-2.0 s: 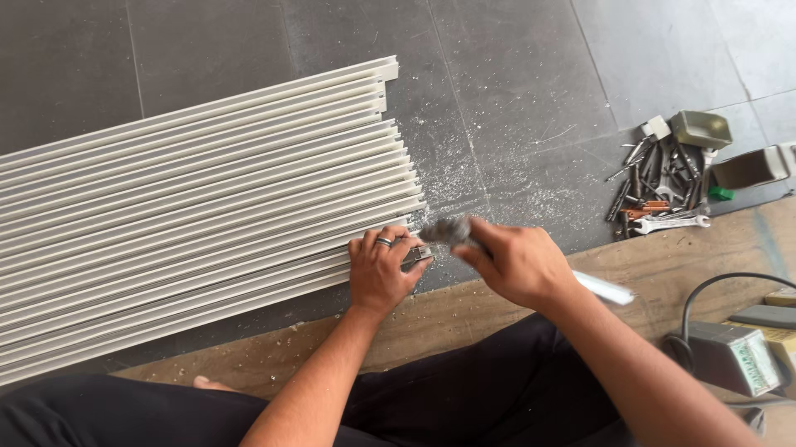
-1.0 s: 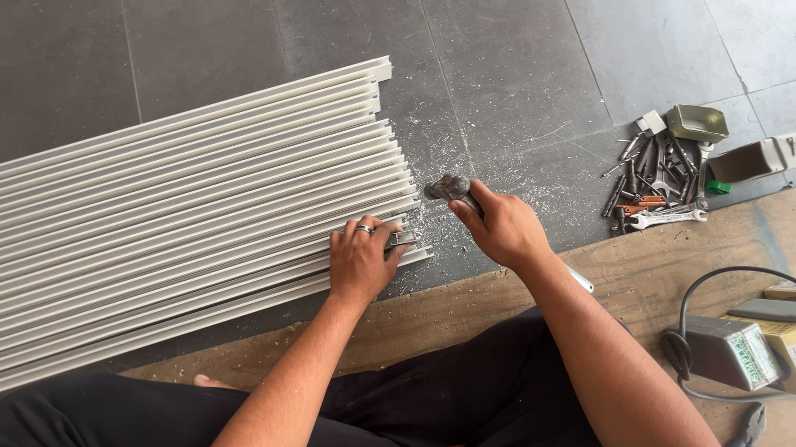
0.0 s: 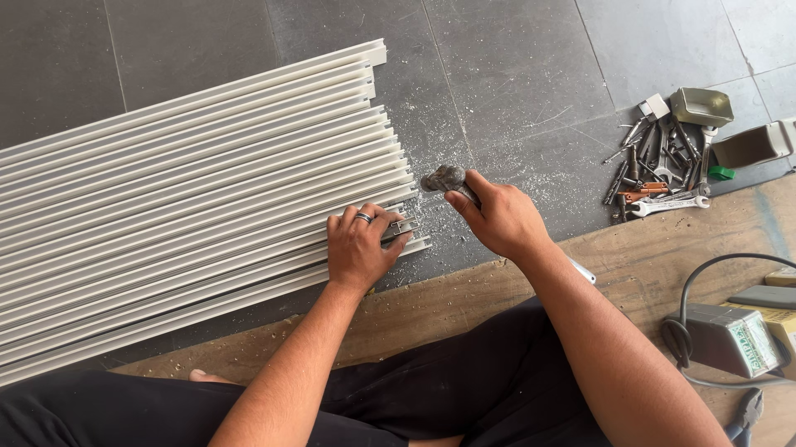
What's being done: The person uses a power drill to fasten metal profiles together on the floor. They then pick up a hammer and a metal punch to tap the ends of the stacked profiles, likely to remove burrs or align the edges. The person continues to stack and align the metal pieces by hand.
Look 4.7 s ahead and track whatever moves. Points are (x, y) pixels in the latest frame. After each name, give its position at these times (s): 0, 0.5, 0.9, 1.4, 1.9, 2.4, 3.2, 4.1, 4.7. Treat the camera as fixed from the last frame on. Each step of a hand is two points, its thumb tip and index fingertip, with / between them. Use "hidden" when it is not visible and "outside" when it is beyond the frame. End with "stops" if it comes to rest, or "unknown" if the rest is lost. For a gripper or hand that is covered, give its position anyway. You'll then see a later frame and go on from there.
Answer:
ball-peen hammer with steel handle: (455, 184) (429, 221) (466, 171) (461, 171) (461, 165) (431, 178) (472, 154) (466, 155) (445, 151)
small metal punch: (397, 230) (403, 229) (386, 209) (385, 210) (386, 209) (386, 212) (403, 191) stops
left hand: (411, 236)/(396, 220) (415, 237)/(403, 220) (398, 215)/(383, 203) (394, 221)/(381, 203) (395, 221)/(384, 203) (397, 222)/(387, 207) (410, 199)/(397, 182) stops
right hand: (449, 195)/(469, 198) (427, 229)/(441, 215) (457, 182)/(475, 183) (453, 182)/(472, 169) (452, 177)/(472, 165) (425, 194)/(438, 177) (465, 164)/(482, 168) (458, 166)/(474, 168) (440, 166)/(456, 163)

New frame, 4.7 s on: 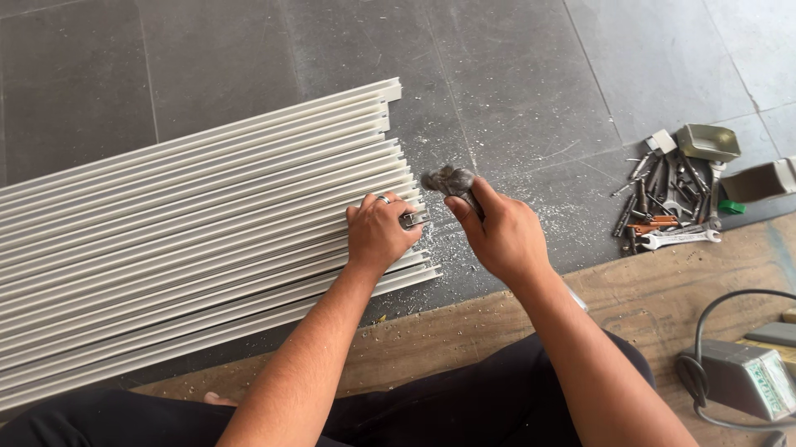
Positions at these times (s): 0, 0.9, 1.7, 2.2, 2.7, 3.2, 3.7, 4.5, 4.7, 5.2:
ball-peen hammer with steel handle: (458, 186) (469, 158) (469, 154) (467, 157) (439, 167) (463, 154) (460, 155) (458, 157) (458, 157) (443, 165)
small metal punch: (414, 220) (398, 205) (402, 202) (402, 202) (402, 202) (402, 190) (395, 174) (401, 185) stops
left hand: (420, 230)/(412, 216) (409, 211)/(397, 194) (410, 214)/(400, 200) (411, 214)/(401, 198) (411, 212)/(401, 197) (414, 202)/(397, 188) (401, 184)/(385, 172) (405, 197)/(394, 183) stops
right hand: (453, 201)/(467, 197) (459, 166)/(479, 174) (459, 165)/(475, 179) (457, 167)/(473, 177) (438, 185)/(445, 169) (456, 166)/(470, 174) (454, 165)/(467, 176) (451, 168)/(464, 174) (450, 168)/(463, 173) (439, 174)/(451, 160)

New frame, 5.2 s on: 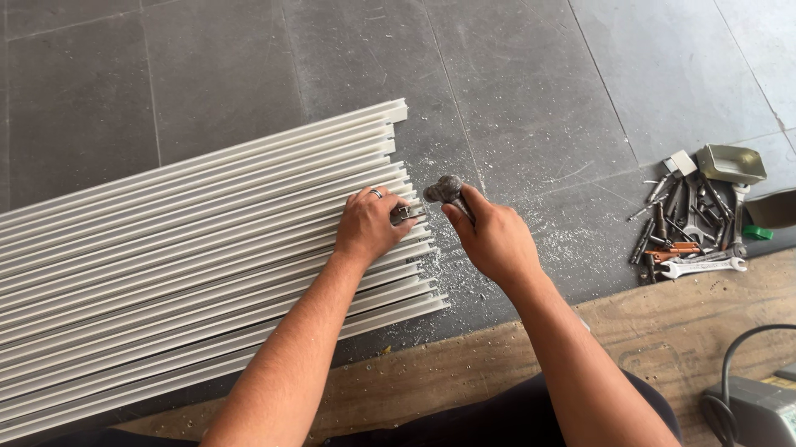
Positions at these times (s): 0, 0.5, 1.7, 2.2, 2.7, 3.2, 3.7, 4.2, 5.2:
ball-peen hammer with steel handle: (453, 195) (452, 189) (471, 181) (463, 185) (423, 190) (472, 173) (468, 173) (463, 177) (478, 166)
small metal punch: (409, 212) (409, 213) (402, 198) (403, 197) (404, 201) (388, 176) (399, 181) (398, 181) (387, 164)
left hand: (415, 224)/(404, 210) (416, 221)/(403, 209) (406, 209)/(396, 192) (408, 211)/(397, 194) (412, 207)/(401, 196) (396, 190)/(382, 175) (402, 194)/(390, 179) (404, 195)/(393, 180) (393, 176)/(380, 163)
right hand: (448, 205)/(461, 189) (448, 203)/(457, 199) (465, 192)/(477, 198) (457, 198)/(469, 201) (425, 196)/(433, 180) (464, 184)/(477, 186) (461, 185)/(474, 189) (458, 189)/(468, 191) (468, 177)/(483, 191)

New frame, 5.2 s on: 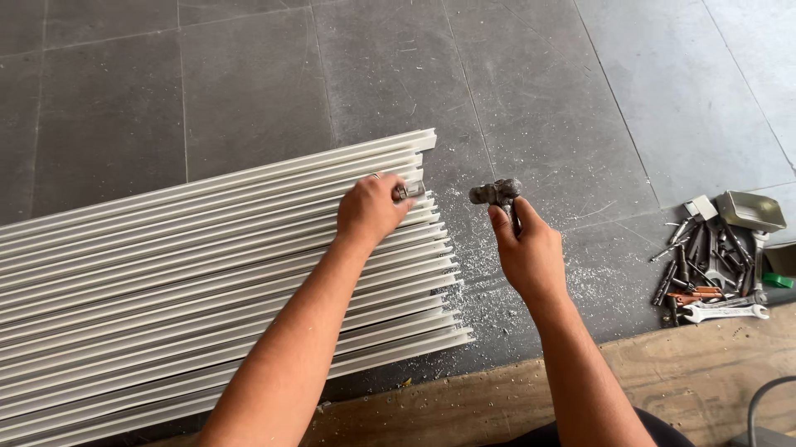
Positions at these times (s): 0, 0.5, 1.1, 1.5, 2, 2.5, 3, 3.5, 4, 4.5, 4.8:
ball-peen hammer with steel handle: (504, 199) (502, 197) (502, 197) (456, 155) (491, 180) (500, 194) (498, 194) (492, 197) (446, 152) (453, 158) (498, 192)
small metal punch: (409, 190) (418, 195) (417, 194) (420, 198) (412, 176) (400, 183) (404, 182) (405, 182) (405, 182) (402, 184) (400, 159)
left hand: (415, 201)/(402, 189) (420, 208)/(410, 196) (420, 207)/(410, 196) (422, 211)/(412, 197) (422, 186)/(409, 180) (402, 197)/(393, 183) (406, 195)/(396, 184) (406, 195)/(396, 184) (408, 196)/(400, 184) (407, 192)/(397, 184) (406, 170)/(394, 158)
right hand: (494, 208)/(507, 223) (492, 205)/(504, 219) (492, 207)/(503, 212) (453, 174)/(462, 173) (482, 194)/(491, 196) (491, 204)/(505, 221) (489, 204)/(499, 221) (485, 208)/(495, 213) (442, 161)/(453, 159) (450, 169)/(463, 172) (489, 198)/(499, 213)

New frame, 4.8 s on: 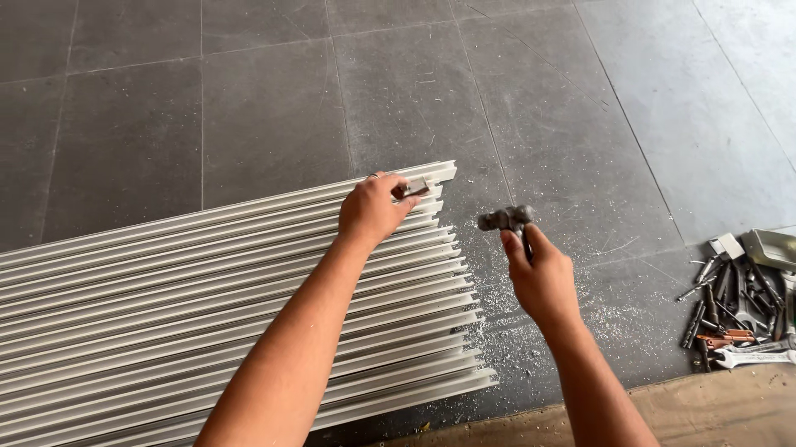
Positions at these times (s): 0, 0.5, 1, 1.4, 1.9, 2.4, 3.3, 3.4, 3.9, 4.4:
ball-peen hammer with steel handle: (514, 225) (504, 226) (501, 230) (476, 160) (487, 174) (501, 220) (496, 220) (494, 216) (443, 123) (489, 150)
small metal punch: (413, 189) (420, 195) (421, 195) (422, 196) (421, 190) (416, 179) (418, 180) (419, 178) (422, 179) (419, 156)
left hand: (419, 200)/(406, 187) (422, 210)/(410, 197) (423, 211)/(412, 196) (424, 211)/(414, 196) (423, 203)/(414, 190) (417, 192)/(407, 178) (422, 195)/(411, 180) (421, 194)/(410, 180) (422, 194)/(413, 181) (425, 169)/(415, 156)
right hand: (506, 232)/(514, 246) (497, 233)/(508, 238) (494, 238)/(508, 234) (475, 172)/(479, 172) (480, 185)/(488, 191) (495, 227)/(504, 237) (490, 224)/(501, 228) (487, 223)/(495, 229) (435, 137)/(448, 141) (482, 158)/(497, 173)

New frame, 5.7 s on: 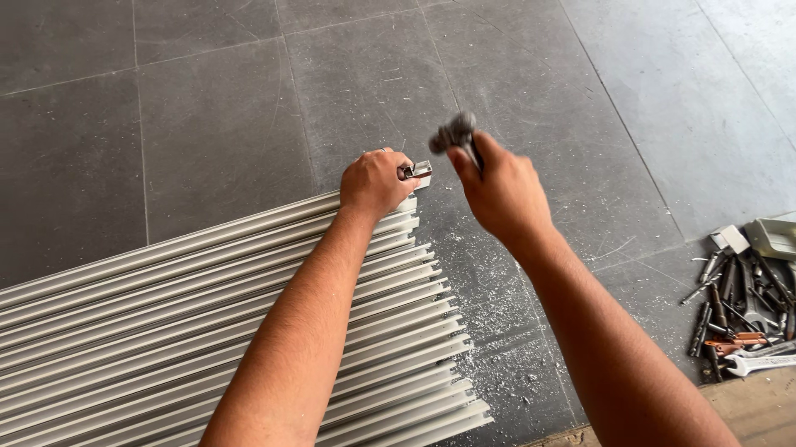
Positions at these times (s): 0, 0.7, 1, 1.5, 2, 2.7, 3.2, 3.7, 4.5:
ball-peen hammer with steel handle: (461, 139) (531, 228) (535, 264) (541, 262) stops
small metal punch: (417, 170) (410, 175) (339, 264) (324, 248) (325, 244) (355, 334) (467, 438) (540, 364) (540, 387)
long white metal profile: (215, 232) (215, 232) (215, 232) (215, 232) (210, 244) (143, 239) stops
small bunch of long white metal profiles: (379, 437) (379, 437) (379, 437) (379, 437) (379, 437) (379, 437) (379, 437) (379, 437) outside
left hand: (420, 183)/(410, 174) (415, 185)/(401, 177) (358, 266)/(344, 250) (337, 259)/(320, 241) (337, 258)/(323, 241) (367, 332)/(352, 313) (456, 421)/(445, 387) outside/(358, 425) outside/(323, 420)
right hand: (454, 149)/(466, 156) (526, 235)/(545, 227) (528, 282)/(552, 259) (431, 165)/(434, 153) (434, 173)/(429, 175) (500, 301)/(498, 285) (467, 444)/(458, 408) (526, 358)/(527, 335) (467, 440)/(458, 383)

